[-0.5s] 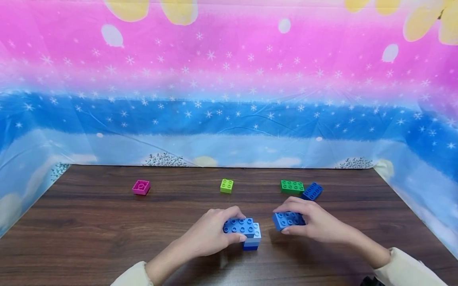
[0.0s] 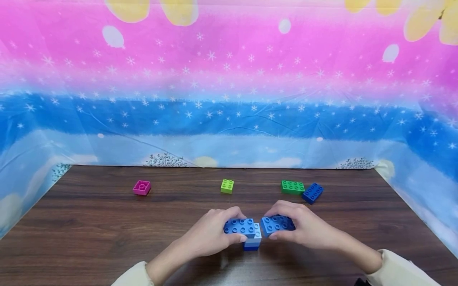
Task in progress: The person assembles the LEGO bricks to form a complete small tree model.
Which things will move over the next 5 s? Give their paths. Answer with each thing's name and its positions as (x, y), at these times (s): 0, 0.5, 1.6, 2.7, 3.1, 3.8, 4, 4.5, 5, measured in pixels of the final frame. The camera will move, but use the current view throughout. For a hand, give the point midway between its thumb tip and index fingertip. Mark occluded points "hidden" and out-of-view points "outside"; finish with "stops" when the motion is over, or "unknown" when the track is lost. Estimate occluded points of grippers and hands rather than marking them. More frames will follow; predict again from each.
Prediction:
right hand: (261, 223) (253, 222) (253, 223) (252, 225) (253, 225) (253, 225) (255, 223) (275, 206) (295, 196)

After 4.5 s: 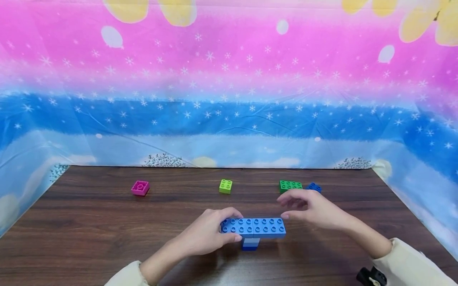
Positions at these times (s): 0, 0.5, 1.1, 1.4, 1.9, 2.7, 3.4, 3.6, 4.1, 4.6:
dark blue 2x4 brick: (314, 188) (314, 188) (311, 194) (310, 194) (311, 196) (312, 203) (310, 207) (307, 204) (293, 202) (271, 213)
right hand: (273, 206) (293, 195) (300, 192) (300, 192) (300, 192) (299, 200) (297, 201) (295, 200) (283, 199) (262, 209)

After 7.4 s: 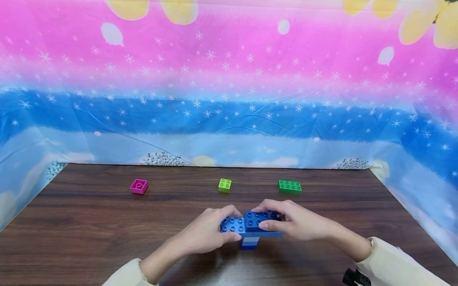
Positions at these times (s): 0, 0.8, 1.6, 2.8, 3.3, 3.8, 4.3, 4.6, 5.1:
left hand: (237, 224) (245, 215) stops
right hand: (251, 216) (251, 215) (261, 213) (265, 214) stops

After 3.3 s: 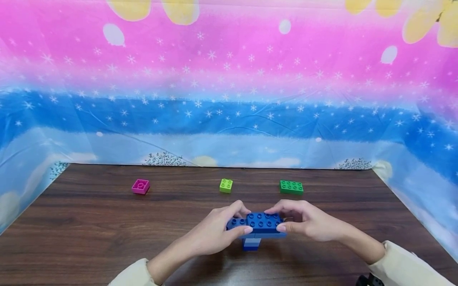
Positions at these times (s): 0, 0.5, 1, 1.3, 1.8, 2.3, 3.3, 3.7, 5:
left hand: (246, 218) (246, 219) (247, 219) (247, 219) (246, 218) (247, 216) (222, 185) (219, 181) (222, 186)

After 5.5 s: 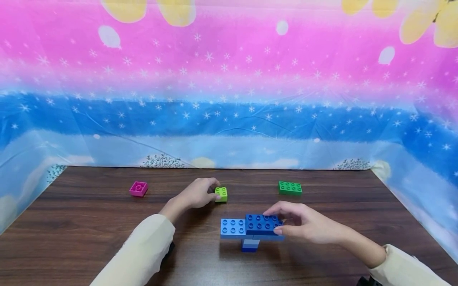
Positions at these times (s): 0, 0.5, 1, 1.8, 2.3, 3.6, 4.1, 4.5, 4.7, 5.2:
lime green 2x2 brick: (221, 194) (220, 195) (225, 204) (238, 223) stops
left hand: (217, 189) (215, 191) (221, 201) (233, 219) stops
right hand: (264, 218) (264, 218) (264, 218) (264, 217) (264, 218) (264, 218) (266, 213) (272, 202) (278, 195) (286, 189)

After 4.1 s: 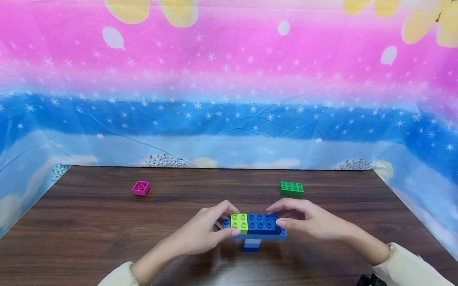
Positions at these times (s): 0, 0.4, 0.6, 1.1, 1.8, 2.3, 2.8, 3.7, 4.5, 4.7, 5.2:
green 2x4 brick: (292, 188) (292, 188) (292, 188) (292, 188) (293, 189) (291, 191) (292, 195) (284, 198) (262, 215) (258, 218) (256, 218)
right hand: (267, 212) (273, 201) (279, 195) (288, 189) (288, 187) (287, 189) (289, 191) (283, 195) (263, 210) (259, 212) (258, 213)

